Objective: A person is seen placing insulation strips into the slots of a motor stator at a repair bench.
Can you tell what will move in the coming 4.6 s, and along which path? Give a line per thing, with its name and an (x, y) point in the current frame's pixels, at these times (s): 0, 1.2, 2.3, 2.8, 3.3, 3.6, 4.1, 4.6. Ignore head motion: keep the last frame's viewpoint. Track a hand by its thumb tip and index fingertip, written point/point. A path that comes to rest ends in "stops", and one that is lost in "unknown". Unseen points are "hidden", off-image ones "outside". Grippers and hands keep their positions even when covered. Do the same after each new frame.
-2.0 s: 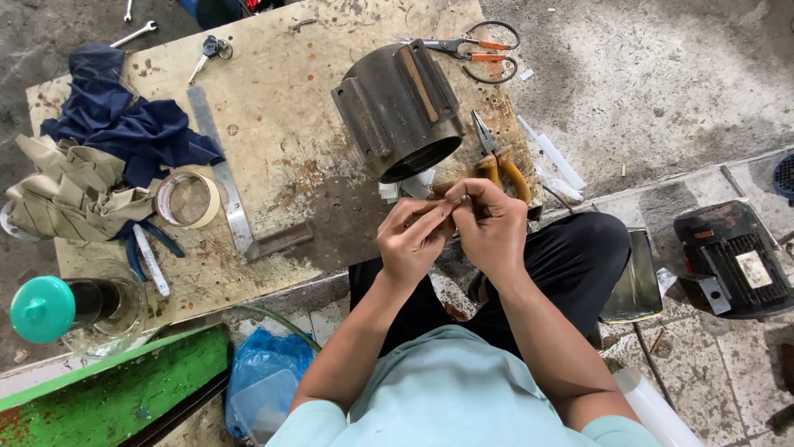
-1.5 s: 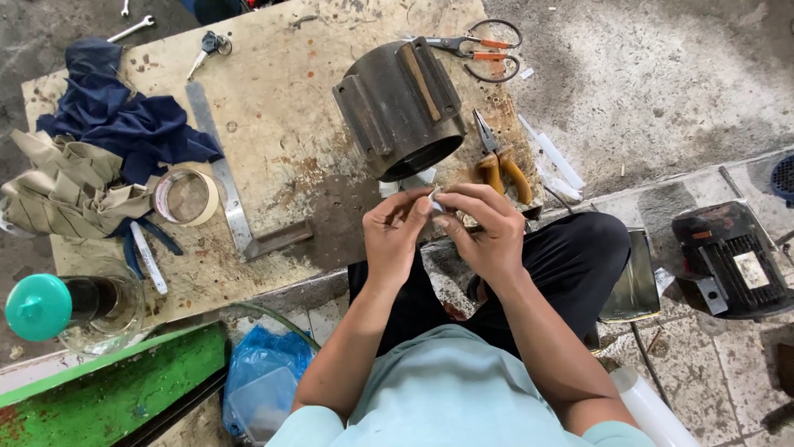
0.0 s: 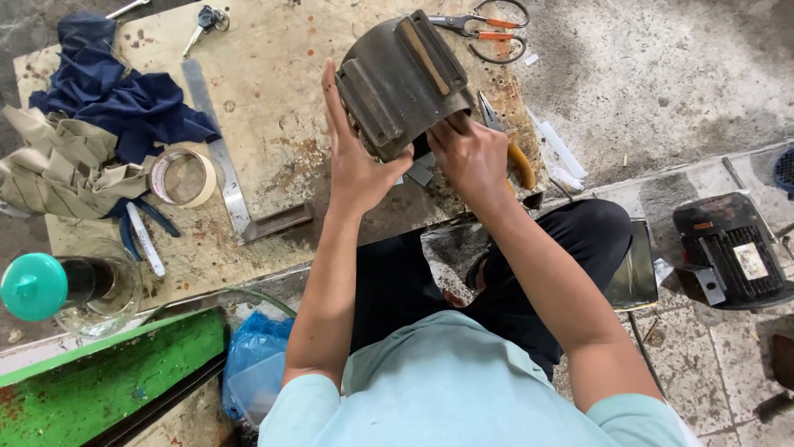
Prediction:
yellow-handled needle-nose pliers: (499, 133) (499, 133) (499, 133) (499, 139) (533, 134) (530, 166) (510, 191) (516, 191)
white insulation strip: hidden hidden hidden (422, 174) (434, 207) (433, 206) (448, 199) (463, 197)
left hand: (414, 143)/(324, 70) (412, 144)/(323, 69) (398, 144)/(323, 63) (409, 190)/(400, 172) (432, 221)/(425, 218) (426, 221)/(428, 222) (437, 191)/(437, 181) (452, 192)/(458, 181)
right hand: (434, 126)/(436, 126) (423, 132)/(431, 119) (427, 170)/(432, 132) (488, 163)/(508, 124) (523, 153)/(560, 123) (513, 163)/(526, 131) (466, 192)/(467, 186) (475, 194)/(469, 192)

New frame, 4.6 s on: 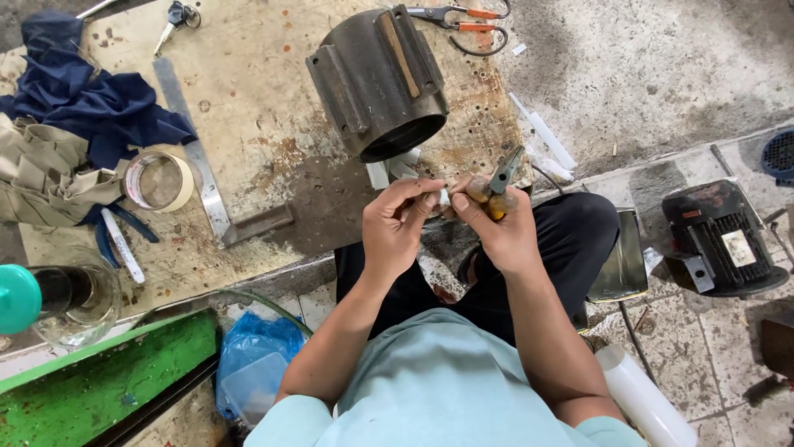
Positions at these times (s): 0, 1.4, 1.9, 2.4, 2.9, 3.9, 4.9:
yellow-handled needle-nose pliers: (495, 191) (476, 198) (475, 199) (475, 200) (476, 205) (463, 210) (460, 210)
white insulation strip: (444, 197) (446, 186) (444, 189) (445, 188) (435, 183) stops
left hand: (432, 192)/(438, 181) (440, 182)/(438, 172) (436, 179)/(442, 178) (442, 186)/(442, 188) (433, 184)/(429, 169) stops
right hand: (456, 194)/(450, 192) (450, 174)/(449, 187) (449, 178)/(455, 197) (450, 181)/(451, 195) (449, 208)/(448, 212) (448, 222)/(442, 188) (448, 224)/(442, 183)

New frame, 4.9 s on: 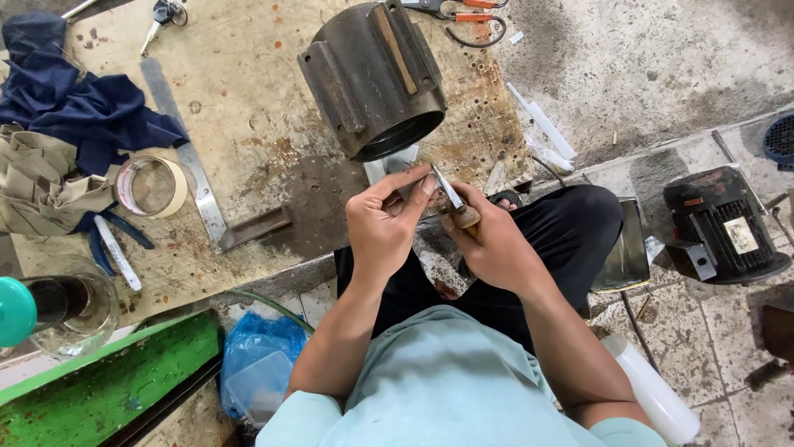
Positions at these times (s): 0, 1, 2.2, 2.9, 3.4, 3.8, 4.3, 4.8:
yellow-handled needle-nose pliers: (460, 210) (484, 192) (464, 199) (464, 197) (462, 204) (455, 211) (453, 215) (478, 190)
white insulation strip: (435, 180) (439, 193) (438, 189) (432, 184) (425, 180) (427, 181) (429, 185) (413, 180)
left hand: (430, 182)/(425, 168) (434, 198)/(431, 178) (437, 191)/(433, 179) (420, 182)/(429, 181) (419, 181)/(416, 165) (420, 186)/(416, 170) (424, 185)/(421, 171) (405, 186)/(410, 166)
right hand: (448, 223)/(441, 182) (446, 187)/(452, 184) (442, 183)/(446, 192) (438, 180)/(445, 192) (451, 227)/(441, 204) (438, 227)/(436, 209) (439, 226)/(430, 196) (461, 215)/(467, 165)

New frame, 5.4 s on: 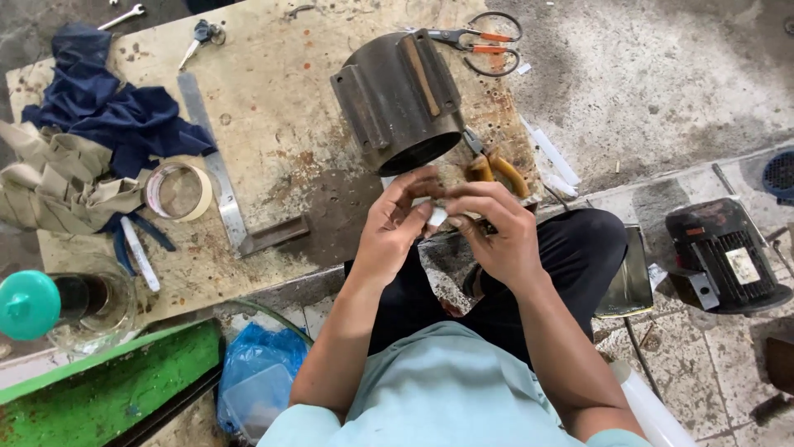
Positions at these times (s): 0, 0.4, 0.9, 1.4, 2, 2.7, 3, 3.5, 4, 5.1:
dark metal motor stator housing: (397, 103) (397, 103) (397, 103) (397, 103) (397, 103) (397, 103) (397, 103) (397, 103) (397, 103) (420, 100)
white insulation strip: (435, 215) (452, 209) (455, 199) (464, 199) (447, 198) (445, 202) (454, 206) (433, 196) (432, 203) hidden
left hand: (423, 203)/(432, 169) (447, 211)/(451, 194) (450, 205)/(453, 190) (446, 206)/(458, 198) (445, 204)/(443, 185) (437, 207)/(439, 193) (440, 210)/(454, 199) (429, 195)/(429, 186) (430, 200)/(424, 190) (426, 126)/(397, 74)
right hand: (449, 215)/(442, 205) (457, 203)/(459, 199) (462, 193)/(461, 181) (473, 198)/(455, 186) (454, 197)/(457, 189) (447, 199)/(450, 190) (461, 200)/(450, 192) (433, 199)/(433, 191) (428, 208)/(430, 190) (431, 143)/(434, 144)

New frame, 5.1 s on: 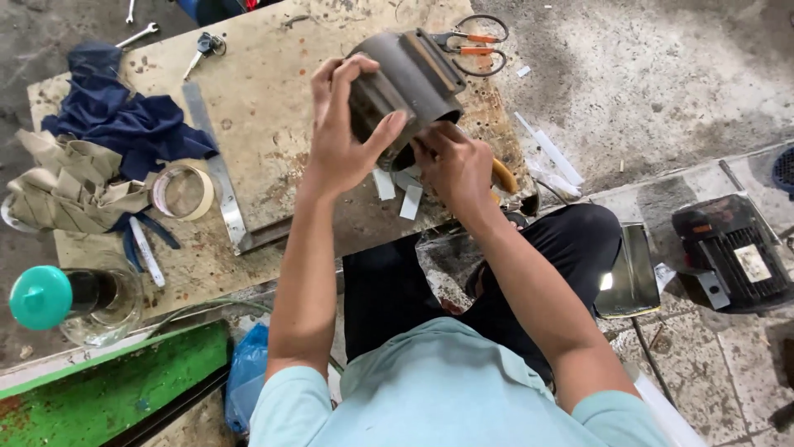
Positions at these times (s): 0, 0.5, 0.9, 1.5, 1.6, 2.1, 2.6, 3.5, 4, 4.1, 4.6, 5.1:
white insulation strip: hidden hidden hidden hidden hidden hidden hidden (424, 194) (438, 187) stops
left hand: (404, 118)/(376, 70) (398, 112)/(379, 69) (396, 114)/(375, 72) (392, 111)/(374, 72) (393, 113)/(374, 74) (387, 111)/(368, 75) (379, 118)/(363, 81) (403, 99)/(385, 41) (427, 183)/(428, 169) (437, 183)/(442, 170) (433, 186)/(436, 175) (432, 189)/(436, 181)
right hand: (417, 138)/(420, 139) (420, 135)/(416, 126) (409, 135)/(419, 128) (407, 148)/(414, 141) (412, 145)/(414, 145) (410, 141)/(418, 135) (409, 144)/(413, 142) (433, 188)/(432, 169) (450, 185)/(457, 172) (449, 185)/(452, 179) (444, 191)/(443, 182) (443, 183)/(441, 181)

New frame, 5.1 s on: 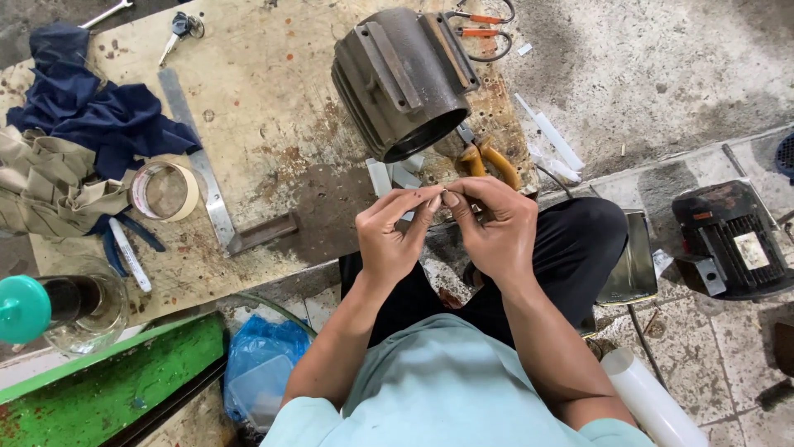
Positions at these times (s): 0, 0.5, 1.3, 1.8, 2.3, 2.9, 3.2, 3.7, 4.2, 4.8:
yellow-handled needle-nose pliers: (474, 145) (474, 145) (474, 145) (474, 145) (515, 161) (473, 222) (478, 218) (494, 205) (502, 206) (503, 220)
white insulation strip: (443, 194) (444, 208) (444, 197) (433, 200) (429, 187) (445, 194) (447, 192) (445, 203) (455, 211) (453, 212)
left hand: (435, 195)/(439, 187) (434, 209)/(441, 202) (440, 198)/(439, 189) (430, 194)/(435, 189) (428, 195)/(425, 175) (446, 197)/(441, 177) (446, 197)/(443, 177) (447, 200)/(433, 178) (445, 207)/(449, 194) (450, 218)/(452, 209)
right hand: (447, 188)/(445, 187) (447, 209)/(447, 206) (452, 196)/(449, 195) (450, 200)/(451, 202) (496, 177)/(538, 137) (462, 238)/(452, 197) (451, 230)/(463, 194) (456, 225)/(468, 202) (461, 204)/(465, 221) (462, 209)/(465, 216)

